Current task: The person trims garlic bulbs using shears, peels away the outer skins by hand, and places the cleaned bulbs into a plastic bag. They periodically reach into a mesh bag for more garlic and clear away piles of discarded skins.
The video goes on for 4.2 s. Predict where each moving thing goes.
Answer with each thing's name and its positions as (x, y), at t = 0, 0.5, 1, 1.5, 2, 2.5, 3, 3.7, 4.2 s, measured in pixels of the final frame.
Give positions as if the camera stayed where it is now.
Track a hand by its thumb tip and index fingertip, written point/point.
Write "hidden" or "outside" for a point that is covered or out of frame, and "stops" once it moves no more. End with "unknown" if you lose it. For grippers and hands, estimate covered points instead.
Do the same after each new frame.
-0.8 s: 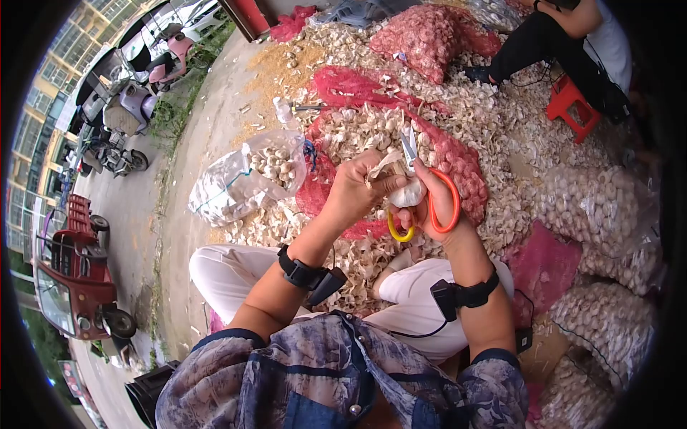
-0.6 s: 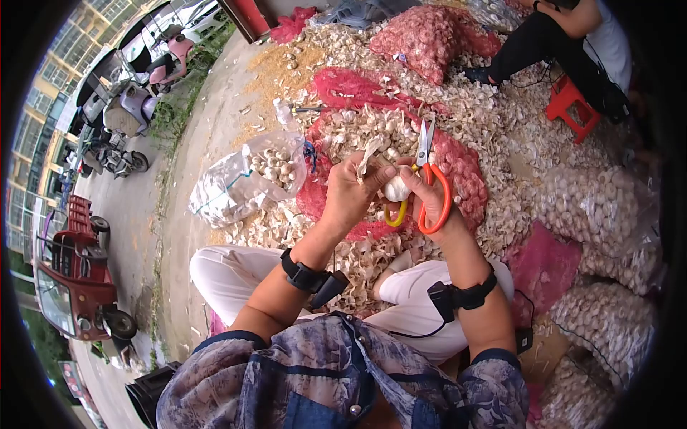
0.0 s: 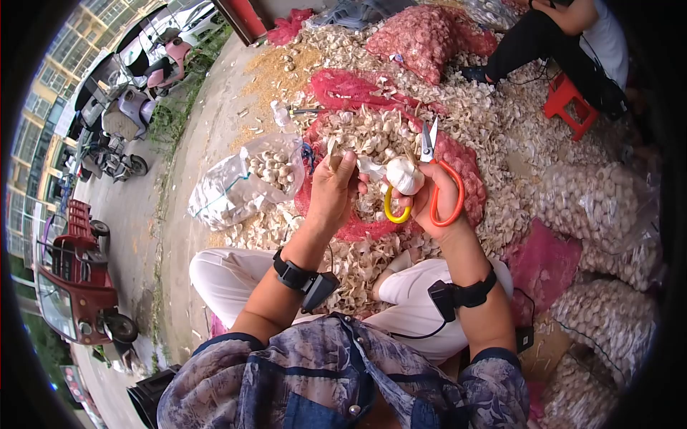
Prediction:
white garlic bulb: (404, 175) (388, 182) (397, 181) (390, 194) (401, 178) (392, 173) (390, 179) (390, 182) (387, 184)
left hand: (349, 153)/(357, 162) (408, 186)/(396, 167) (386, 180)/(390, 172) (389, 183)/(393, 177) (380, 165)/(378, 171) (389, 185)/(388, 173) (379, 186)/(386, 174) (375, 184)/(381, 180) (371, 185)/(376, 180)
right hand: (425, 161)/(399, 163) (423, 158)/(411, 161) (425, 155)/(403, 170) (406, 167)/(392, 190) (416, 167)/(397, 172) (409, 166)/(391, 161) (406, 170)/(387, 165) (405, 167)/(390, 171) (398, 179)/(394, 172)

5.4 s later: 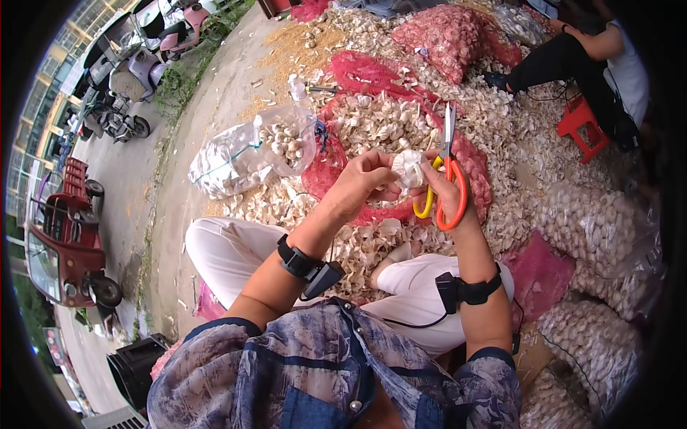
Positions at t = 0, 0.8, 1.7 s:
shears with orange and yellow handles: (444, 169) (434, 174) (432, 175)

